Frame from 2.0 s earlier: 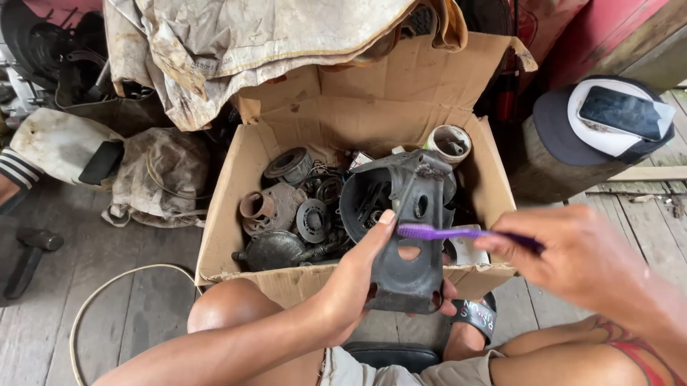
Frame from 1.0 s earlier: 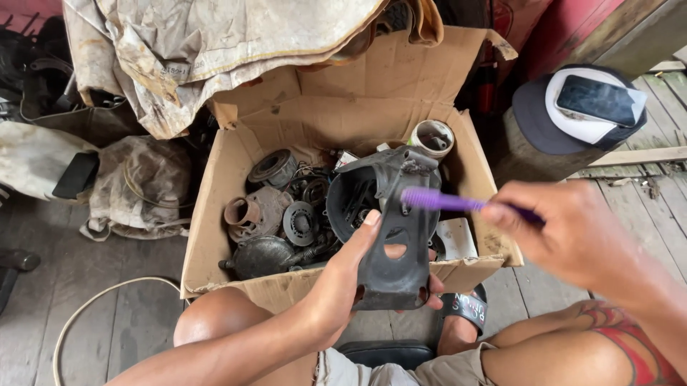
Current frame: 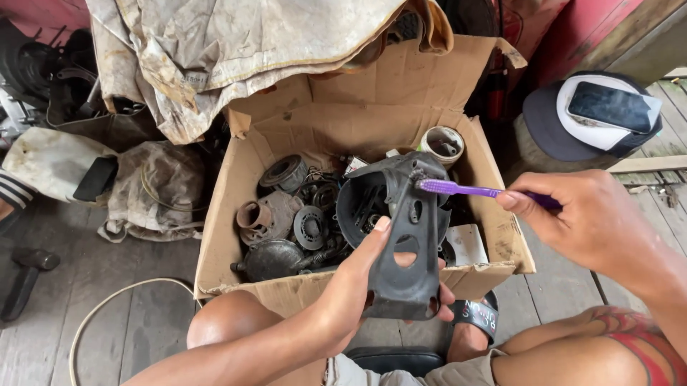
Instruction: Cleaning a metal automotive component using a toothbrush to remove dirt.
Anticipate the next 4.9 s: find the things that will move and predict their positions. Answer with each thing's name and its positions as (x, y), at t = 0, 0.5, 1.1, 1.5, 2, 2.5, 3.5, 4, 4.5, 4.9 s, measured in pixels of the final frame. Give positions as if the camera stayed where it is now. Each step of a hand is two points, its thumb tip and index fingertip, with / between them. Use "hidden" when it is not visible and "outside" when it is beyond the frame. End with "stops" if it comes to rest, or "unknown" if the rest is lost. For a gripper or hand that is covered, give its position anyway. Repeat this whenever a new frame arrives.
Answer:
dark triangular metal bracket: (409, 243) (408, 243) (407, 243) (404, 240) (406, 240) (405, 240) (404, 233) (382, 216) (352, 196) (353, 199)
purple toothbrush: (488, 192) (479, 196) (481, 193) (464, 225) (464, 234) (460, 240) (451, 253) (451, 246) (457, 226) (447, 263)
left hand: (383, 217)/(444, 275) (382, 214)/(443, 274) (379, 215)/(443, 274) (377, 214)/(442, 272) (379, 214)/(442, 272) (377, 215)/(441, 269) (377, 207)/(448, 258) (350, 203)/(423, 238) (316, 190)/(399, 197) (318, 191)/(400, 209)
right hand: (504, 199)/(514, 215) (493, 204)/(499, 225) (493, 202)/(506, 223) (475, 234)/(496, 261) (478, 243)/(492, 262) (473, 248)/(491, 263) (470, 263)/(486, 276) (467, 254)/(496, 274) (473, 234)/(503, 251) (459, 274)/(498, 292)

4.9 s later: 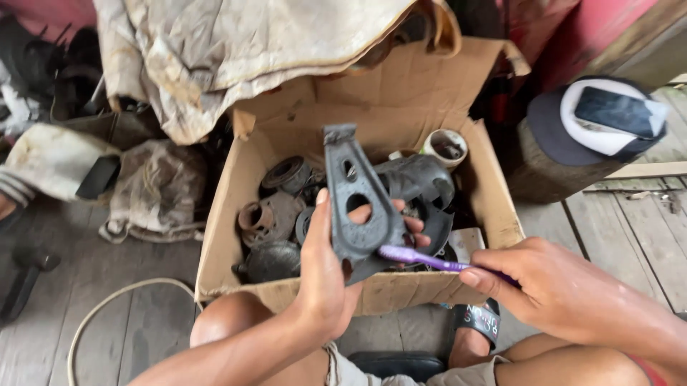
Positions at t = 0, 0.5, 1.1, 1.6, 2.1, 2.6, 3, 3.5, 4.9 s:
dark triangular metal bracket: (357, 200) (352, 199) (349, 191) (354, 196) (361, 198) (365, 203) (359, 198) (369, 199) (414, 230)
purple toothbrush: (451, 266) (453, 267) (457, 246) (455, 246) (453, 255) (457, 260) (453, 258) (453, 259) (451, 270)
left hand: (322, 192)/(405, 211) (317, 189)/(401, 207) (314, 183)/(398, 197) (319, 188)/(403, 201) (326, 189)/(406, 208) (332, 192)/(410, 215) (324, 188)/(404, 206) (336, 187)/(414, 211) (392, 206)/(448, 261)
right hand: (462, 277)/(502, 295) (473, 266)/(496, 293) (471, 248)/(488, 271) (472, 250)/(491, 275) (471, 258)/(487, 281) (477, 267)/(500, 291) (475, 267)/(492, 288) (478, 267)/(504, 285) (472, 275)/(494, 286)

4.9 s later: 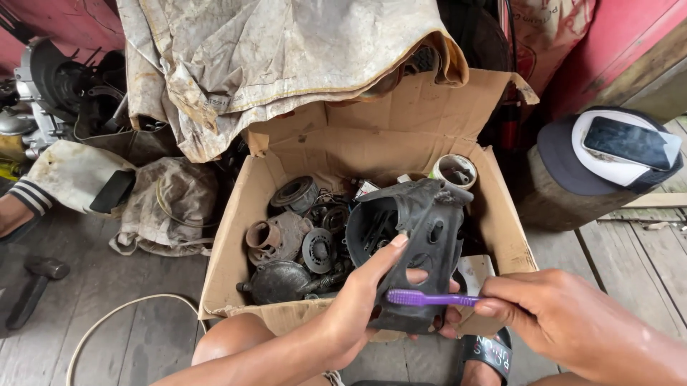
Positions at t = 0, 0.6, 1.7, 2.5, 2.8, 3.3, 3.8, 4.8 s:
dark triangular metal bracket: (424, 259) (417, 252) (417, 260) (410, 257) (411, 257) (411, 256) (404, 250) (409, 251)
purple toothbrush: (460, 300) (460, 284) (486, 240) (481, 240) (496, 217) (499, 222) (480, 249) (492, 239)
left hand: (402, 234)/(458, 292) (399, 229)/(455, 291) (393, 236)/(453, 293) (386, 233)/(440, 288) (387, 232)/(449, 291) (388, 230)/(450, 292) (379, 226)/(448, 288) (384, 229)/(450, 292)
right hand: (483, 307)/(506, 320) (495, 296)/(486, 300) (510, 252)/(513, 266) (507, 261)/(505, 274) (514, 235)/(515, 252) (519, 239)/(520, 257) (507, 266)/(515, 283) (518, 251)/(536, 274)

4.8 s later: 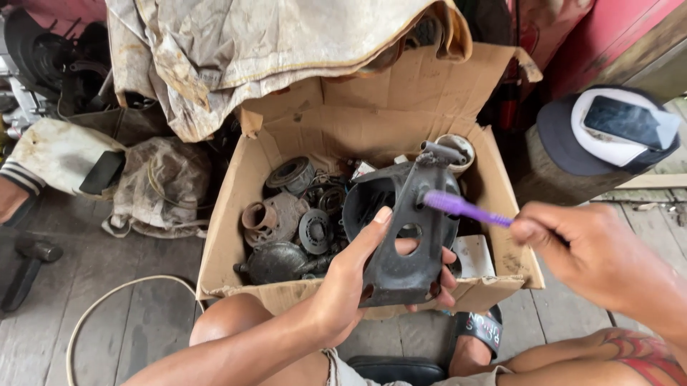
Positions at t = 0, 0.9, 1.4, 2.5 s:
dark triangular metal bracket: (411, 228) (421, 240) (419, 228) (410, 215)
purple toothbrush: (492, 218) (501, 205) (457, 267) (466, 238)
left hand: (386, 207)/(451, 269) (397, 215)/(462, 276) (396, 210)/(457, 258) (384, 203)/(459, 239)
right hand: (518, 229)/(534, 251) (522, 217)/(547, 241) (478, 274)/(491, 279) (484, 247)/(497, 259)

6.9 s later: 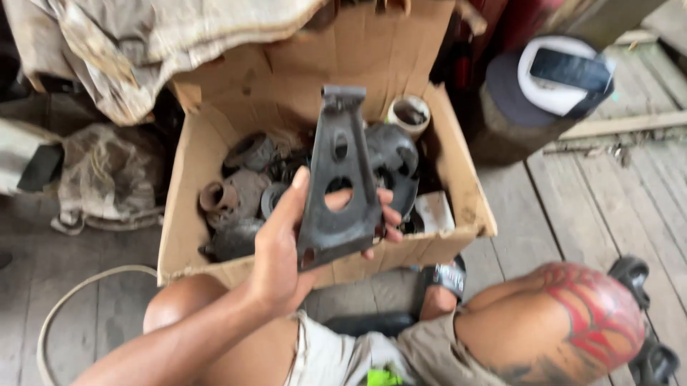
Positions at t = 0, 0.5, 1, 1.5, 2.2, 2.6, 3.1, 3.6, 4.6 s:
dark triangular metal bracket: (340, 180) (340, 183) (343, 184) (357, 191) (355, 187) (354, 187) (365, 195) (366, 201) (349, 204)
purple toothbrush: hidden hidden (571, 66) (440, 177) (432, 166) (423, 190) (445, 176) (421, 216) (421, 192)
left hand: (303, 170)/(393, 199) (303, 170)/(391, 204) (306, 164)/(397, 206) (327, 168)/(403, 220) (327, 165)/(399, 220) (325, 166)/(396, 217) (339, 178)/(406, 230) (343, 181)/(403, 234) (320, 185)/(390, 235)

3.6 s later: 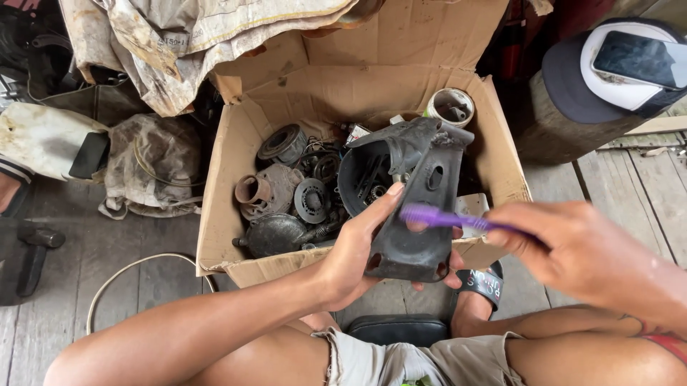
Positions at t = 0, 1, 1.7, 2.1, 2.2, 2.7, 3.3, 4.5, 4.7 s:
dark triangular metal bracket: (423, 206) (405, 210) (347, 211) (345, 184) (354, 185) (331, 148) (329, 135) stops
purple toothbrush: (476, 223) (478, 197) (448, 238) (487, 171) (474, 189) (456, 150) (453, 141) (442, 162) (465, 180)
left hand: (399, 184)/(462, 243) (377, 188)/(449, 245) (302, 199)/(407, 236) (300, 174)/(405, 211) (305, 171)/(409, 212) (282, 142)/(393, 172) (287, 128)/(385, 158) (287, 125)/(385, 155) (283, 128)/(383, 156)
right hand: (500, 234)/(491, 221) (500, 218)/(501, 225) (479, 245)/(479, 242) (500, 204)/(496, 202) (496, 199)/(499, 199) (473, 157)/(470, 175) (468, 164)/(464, 173) (450, 170)/(464, 190) (474, 190)/(496, 211)

